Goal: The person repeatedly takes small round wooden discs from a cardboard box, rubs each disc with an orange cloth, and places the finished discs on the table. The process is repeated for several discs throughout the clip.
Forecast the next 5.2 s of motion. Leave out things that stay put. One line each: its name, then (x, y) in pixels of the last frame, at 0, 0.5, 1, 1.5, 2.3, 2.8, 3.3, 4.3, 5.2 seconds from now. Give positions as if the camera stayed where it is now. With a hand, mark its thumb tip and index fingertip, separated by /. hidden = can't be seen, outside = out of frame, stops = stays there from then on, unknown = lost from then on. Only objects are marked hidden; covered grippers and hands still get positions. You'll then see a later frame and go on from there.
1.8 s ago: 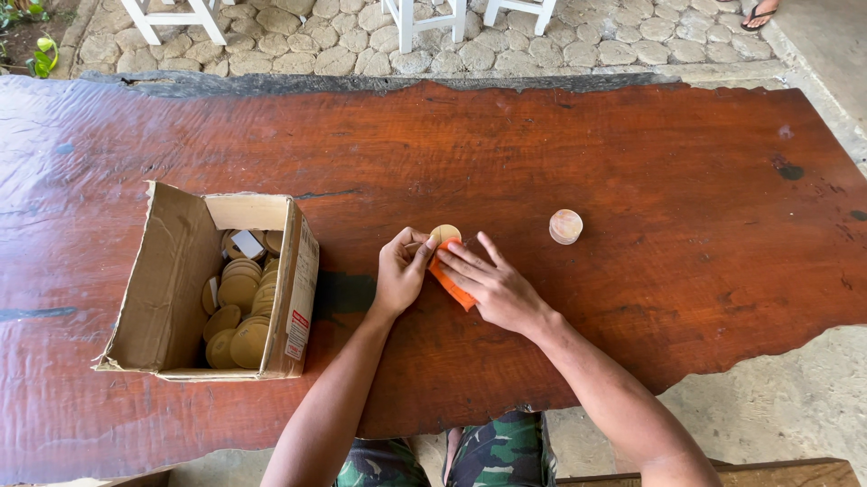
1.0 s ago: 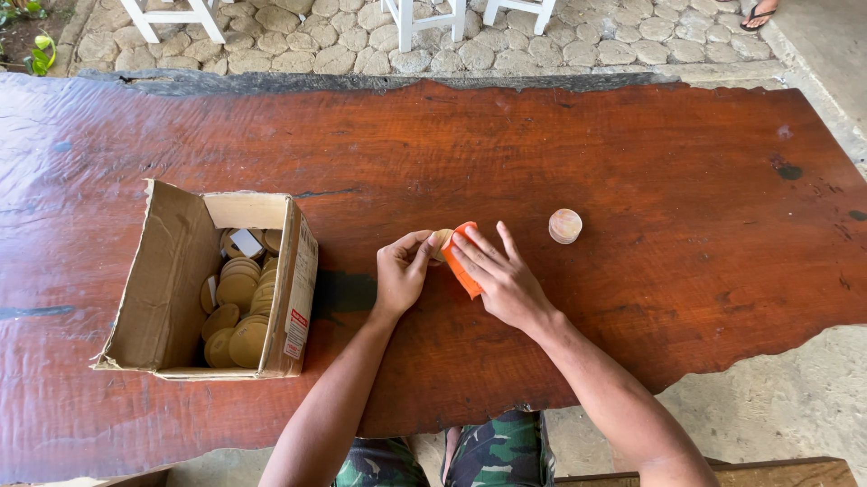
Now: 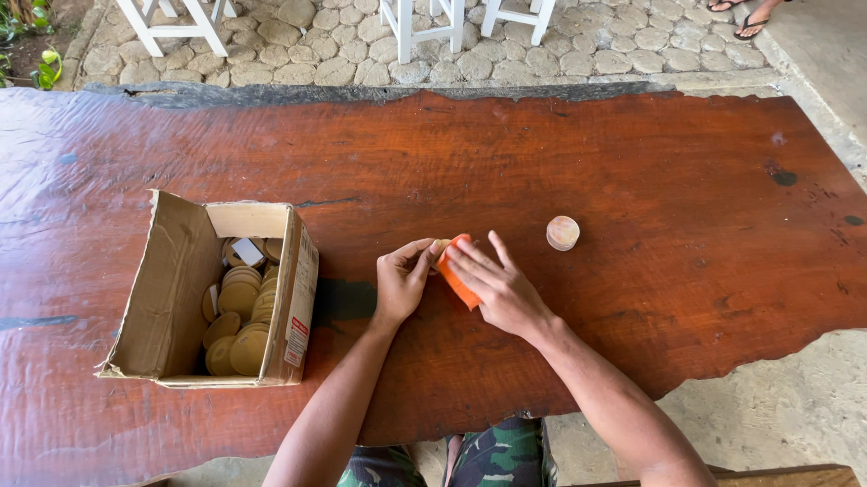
right hand: (482, 279)/(447, 256) (475, 288)/(441, 273) (479, 280)/(445, 264) (472, 288)/(442, 279) (474, 282)/(447, 267) (481, 277)/(449, 263) (481, 278)/(448, 266) (487, 275)/(453, 256) (484, 273)/(453, 253)

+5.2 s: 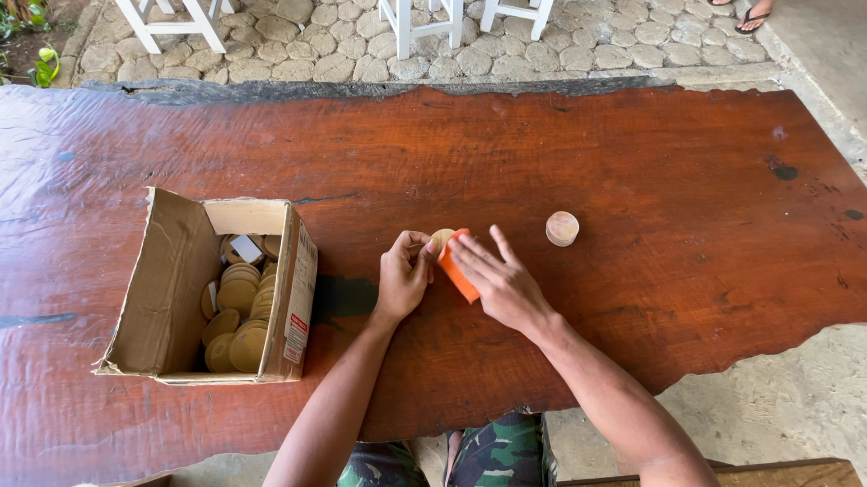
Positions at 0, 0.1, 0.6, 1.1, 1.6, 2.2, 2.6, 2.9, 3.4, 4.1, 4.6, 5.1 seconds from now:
right hand: (484, 269)/(452, 249) (479, 276)/(445, 260) (485, 269)/(453, 246) (481, 274)/(447, 253) (481, 274)/(448, 254) (477, 275)/(446, 257) (478, 277)/(444, 260) (478, 277)/(444, 261) (481, 272)/(450, 251) (476, 280)/(441, 266) (487, 269)/(454, 248) (472, 282)/(443, 271)

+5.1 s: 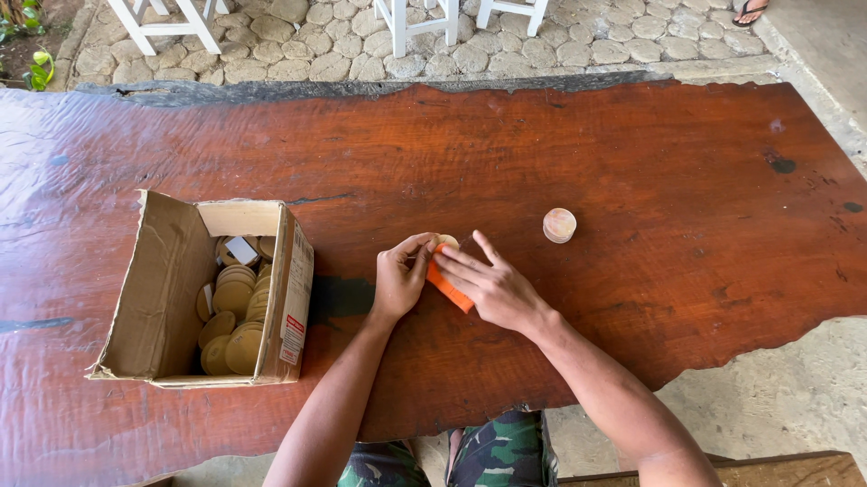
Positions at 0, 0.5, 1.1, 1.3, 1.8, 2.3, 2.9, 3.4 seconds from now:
folded orange cloth: (452, 279) (458, 265) (461, 258) (455, 269) (457, 264) (467, 254) (463, 265) (466, 278)
left hand: (432, 243)/(442, 239) (434, 245)/(444, 240) (433, 244)/(444, 239) (431, 244)/(442, 239) (428, 241)/(436, 239) (424, 240)/(430, 237) (417, 236)/(422, 233) (441, 250)/(447, 247)
right hand: (469, 280)/(440, 270) (481, 268)/(447, 253) (484, 263)/(452, 245) (475, 272)/(442, 260) (485, 268)/(451, 247) (490, 265)/(453, 243) (470, 284)/(453, 248) (453, 284)/(468, 232)

